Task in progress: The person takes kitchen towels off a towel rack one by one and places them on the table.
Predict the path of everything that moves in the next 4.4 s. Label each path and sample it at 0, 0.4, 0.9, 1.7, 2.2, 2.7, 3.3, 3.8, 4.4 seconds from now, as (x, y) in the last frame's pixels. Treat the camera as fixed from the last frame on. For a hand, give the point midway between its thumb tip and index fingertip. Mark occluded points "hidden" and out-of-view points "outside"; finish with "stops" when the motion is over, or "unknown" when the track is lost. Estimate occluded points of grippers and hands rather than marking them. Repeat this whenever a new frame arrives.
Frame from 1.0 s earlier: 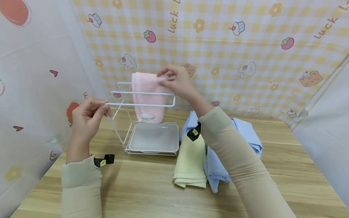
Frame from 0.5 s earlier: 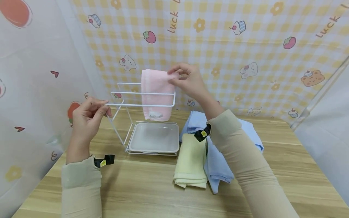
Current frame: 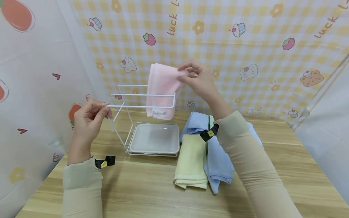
pink folded towel: (162, 90) (169, 85) (176, 78) (191, 72) (200, 81) (215, 97) (244, 121) (257, 143) (269, 171)
right hand: (176, 73) (185, 71) (196, 69) (214, 68) (225, 72) (237, 82) (265, 102) (278, 123) (283, 144)

